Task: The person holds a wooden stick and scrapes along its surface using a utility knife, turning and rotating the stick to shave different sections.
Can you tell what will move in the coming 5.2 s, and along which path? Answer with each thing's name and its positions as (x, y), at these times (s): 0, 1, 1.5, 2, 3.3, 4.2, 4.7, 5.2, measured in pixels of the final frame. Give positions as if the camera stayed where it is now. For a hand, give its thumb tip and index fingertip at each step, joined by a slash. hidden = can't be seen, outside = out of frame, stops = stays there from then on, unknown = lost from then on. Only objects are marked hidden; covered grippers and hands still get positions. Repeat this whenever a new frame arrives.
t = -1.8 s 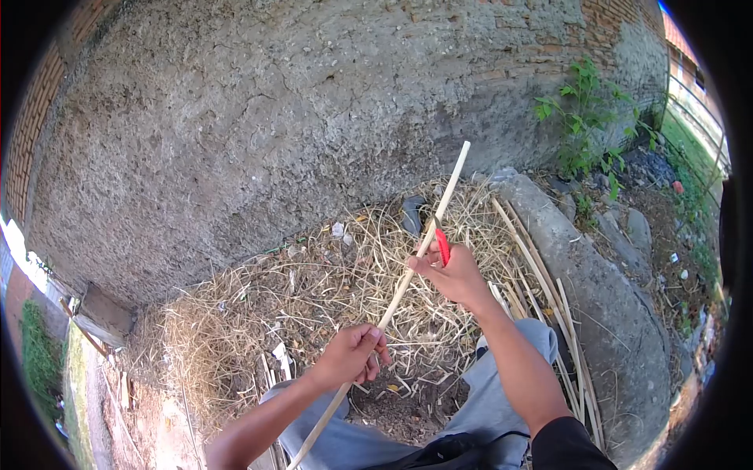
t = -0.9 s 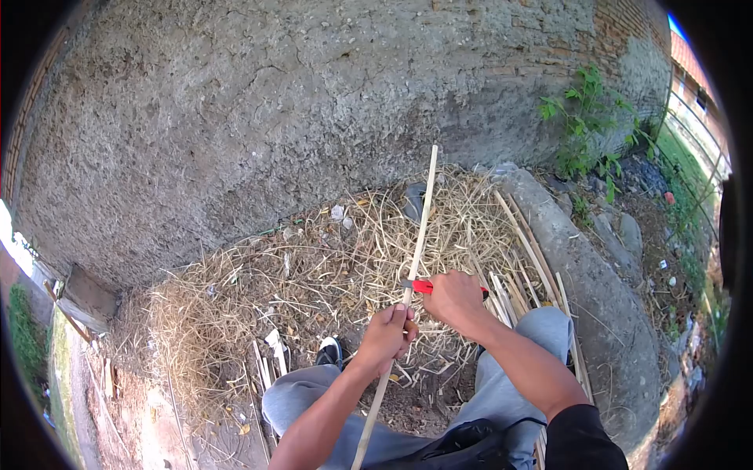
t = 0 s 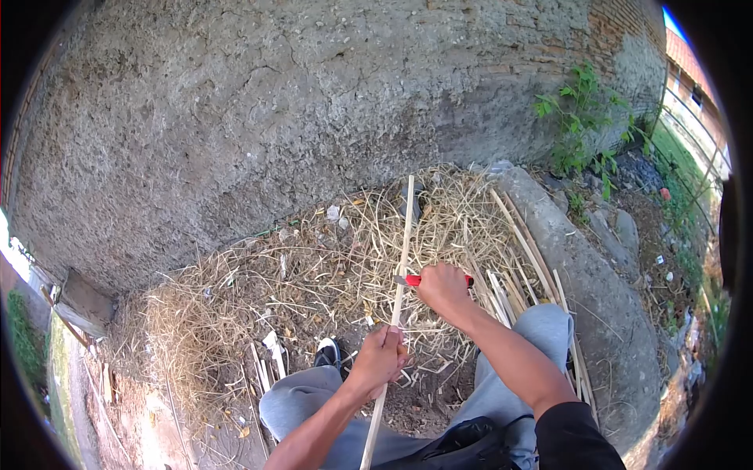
long thin bamboo stick: (397, 314) (409, 313) (416, 306) (429, 310) (412, 296) (418, 305) (403, 307) (401, 302)
red utility knife: (434, 281) (446, 269) (465, 254) (493, 236) (450, 287) (466, 249) (460, 252) (454, 267)
left hand: (395, 327)/(404, 342) (398, 337)/(405, 350) (406, 330)/(412, 344) (410, 333)/(413, 349) (408, 309)/(413, 325) (402, 335)/(408, 353) (397, 335)/(399, 349) (389, 333)/(397, 347)
right hand: (426, 281)/(429, 283) (438, 274)/(439, 277) (455, 254)/(455, 257) (486, 232)/(485, 236) (441, 289)/(444, 292) (458, 246)/(458, 252) (454, 248)/(455, 253) (444, 265)/(451, 264)

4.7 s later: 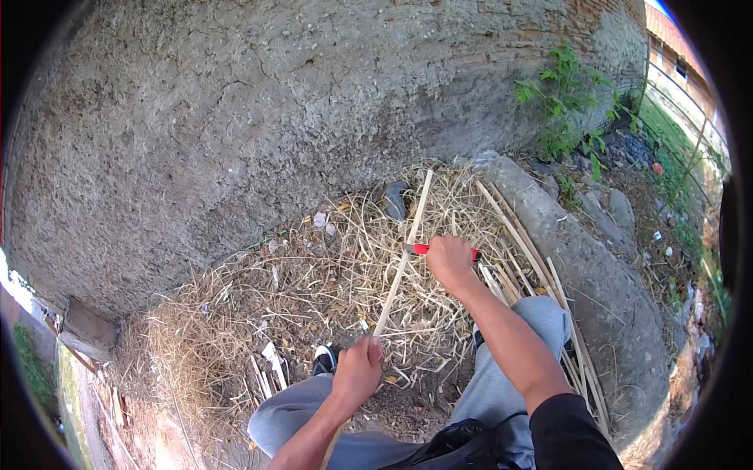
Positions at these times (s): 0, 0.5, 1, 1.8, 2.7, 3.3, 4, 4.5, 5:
long thin bamboo stick: (385, 314) (382, 308) (383, 294) (396, 301) (389, 308) (393, 297) (397, 312) (398, 315) (392, 309)
red utility knife: (442, 251) (436, 268) (426, 272) (428, 269) (426, 279) (431, 277) (436, 269) (442, 258) (453, 237)
left hand: (381, 342)/(384, 356) (372, 341)/(382, 353) (380, 322)/(391, 333) (404, 327)/(397, 322) (392, 320)/(395, 340) (391, 320)/(397, 340) (394, 366)/(389, 382) (384, 365)/(379, 382) (381, 363)/(376, 378)
right hand: (435, 248)/(437, 252) (426, 267)/(434, 264) (397, 260)/(402, 271) (400, 261)/(400, 273) (398, 301)/(425, 287) (420, 280)/(421, 281) (428, 267)/(430, 271) (432, 261)/(439, 261) (426, 235)/(433, 234)

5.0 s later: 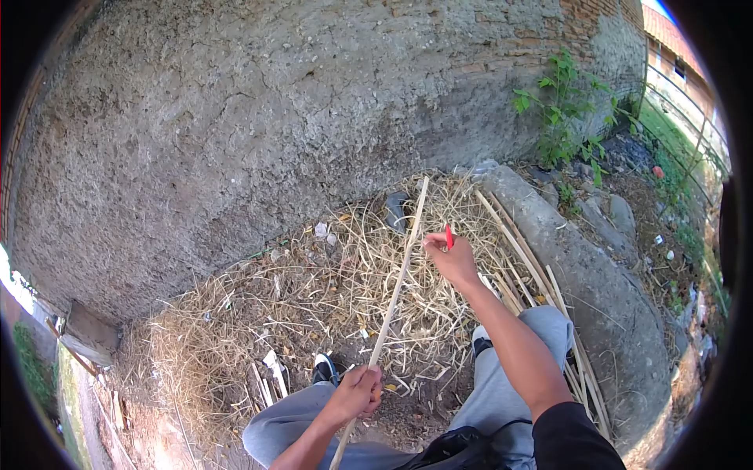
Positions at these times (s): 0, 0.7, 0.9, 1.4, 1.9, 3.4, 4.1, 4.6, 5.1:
long thin bamboo stick: (388, 317) (403, 315) (399, 310) (394, 308) (399, 301) (389, 306) (388, 299) (392, 302) (396, 311)
red utility knife: (449, 247) (450, 247) (450, 254) (447, 249) (448, 246) (428, 279) (429, 300) (430, 290) (434, 272)
left hand: (377, 370)/(373, 384) (387, 369)/(382, 384) (386, 363)/(384, 381) (380, 347)/(394, 355) (385, 344)/(399, 349) (381, 336)/(397, 341) (385, 325)/(396, 337) (392, 321)/(397, 336) (392, 343)/(393, 355)
right hand: (423, 246)/(429, 244) (428, 241)/(430, 249) (431, 236)/(430, 243) (427, 253)/(433, 254) (431, 242)/(429, 246) (406, 281)/(416, 286) (417, 303)/(420, 305) (420, 288)/(424, 293) (426, 268)/(427, 272)

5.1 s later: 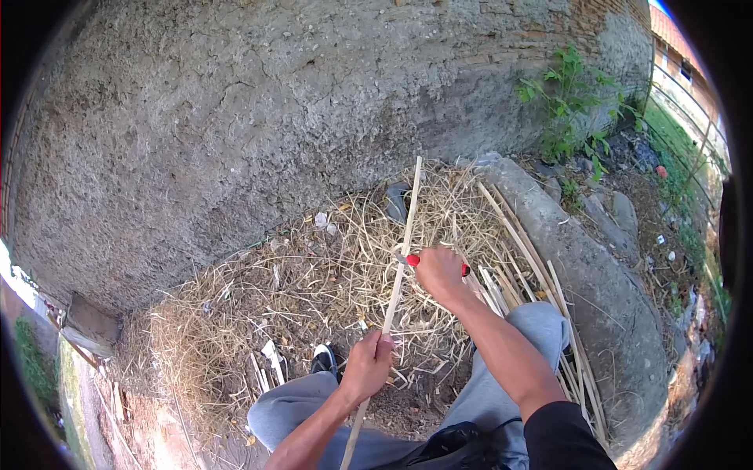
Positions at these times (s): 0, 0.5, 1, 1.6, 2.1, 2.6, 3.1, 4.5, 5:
long thin bamboo stick: (393, 304) (392, 314) (387, 315) (398, 317) (395, 314) (409, 310) (403, 303) (413, 307) (413, 303)
red utility knife: (433, 264) (434, 264) (437, 259) (456, 257) (452, 241) (447, 242) (459, 248) (454, 256) (453, 256)
left hand: (388, 337)/(389, 349) (382, 369)/(383, 382) (370, 360)/(376, 372) (380, 365)/(375, 371) (381, 358)/(385, 371) (391, 358)/(394, 370) (388, 359)/(397, 359) (404, 357)/(407, 356) (351, 322)/(362, 323)
right hand: (426, 261)/(426, 265) (423, 262)/(426, 263) (427, 257)/(428, 261) (447, 254)/(448, 257) (424, 241)/(432, 236) (430, 240)/(436, 239) (446, 228)/(442, 227) (432, 242)/(426, 242) (433, 241)/(426, 241)

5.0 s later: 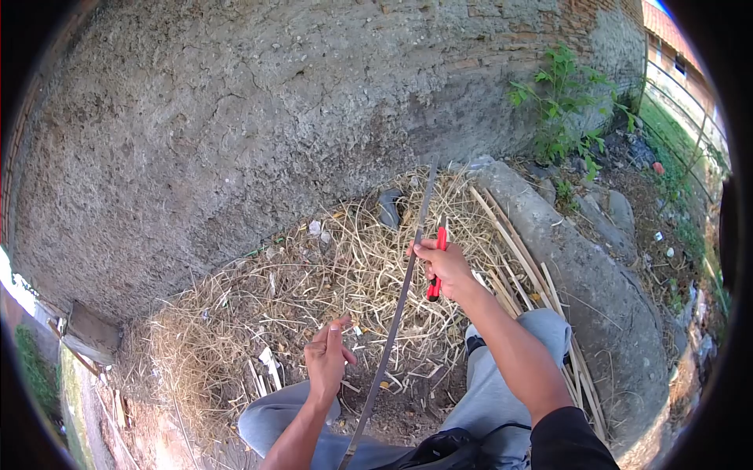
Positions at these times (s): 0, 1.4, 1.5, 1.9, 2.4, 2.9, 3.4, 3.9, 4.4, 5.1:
long thin bamboo stick: (399, 309) (395, 314) (395, 314) (394, 316) (394, 316) (394, 316) (390, 310) (396, 317) (382, 322) (364, 327)
red utility knife: (438, 262) (432, 265) (433, 264) (431, 265) (431, 267) (431, 266) (427, 269) (431, 268) (416, 276) (406, 290)
left hand: (337, 328)/(349, 328) (359, 325)/(359, 313) (361, 326)/(359, 314) (365, 330)/(360, 313) (357, 334)/(364, 307) (368, 338)/(364, 310) (388, 344)/(382, 328) (391, 352)/(391, 342) (381, 325)/(391, 328) (364, 322)/(377, 333)
right hand: (417, 248)/(411, 248) (410, 250)/(405, 250) (410, 250)/(405, 249) (409, 251)/(404, 250) (409, 252)/(404, 252) (408, 252)/(404, 252) (399, 254)/(402, 259) (404, 255)/(401, 258) (391, 265)/(389, 267) (385, 299)/(393, 298)

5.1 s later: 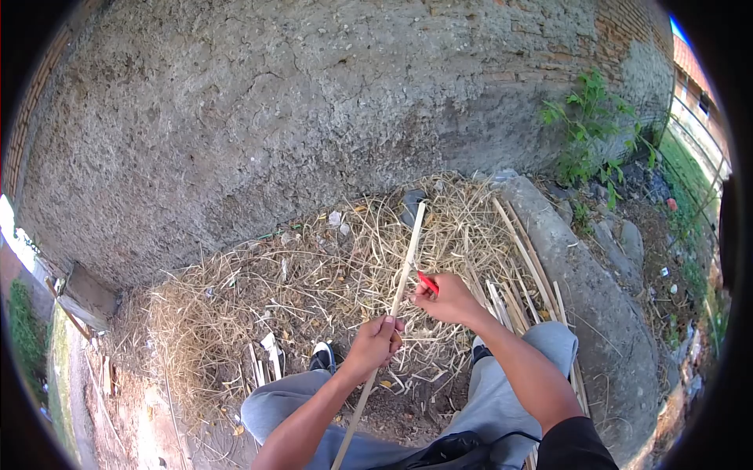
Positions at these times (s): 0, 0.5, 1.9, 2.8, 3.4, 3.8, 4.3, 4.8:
long thin bamboo stick: (389, 323) (391, 327) (384, 335) (381, 349) (366, 342) (372, 342) (380, 359) (365, 347)
red utility knife: (435, 290) (439, 303) (428, 298) (453, 271) (417, 313) (416, 317) (452, 277) (464, 265)
left hand: (390, 318)/(402, 330) (392, 321)/(402, 335) (386, 328)/(391, 343) (379, 350)/(383, 364) (367, 332)/(378, 344) (371, 332)/(378, 349) (374, 364)/(375, 377) (359, 354)/(364, 370)
right hand: (414, 297)/(422, 297) (428, 304)/(432, 304) (424, 296)/(426, 300) (439, 276)/(454, 259) (405, 313)/(405, 302) (399, 318)/(406, 313) (437, 275)/(448, 280) (458, 261)/(464, 264)

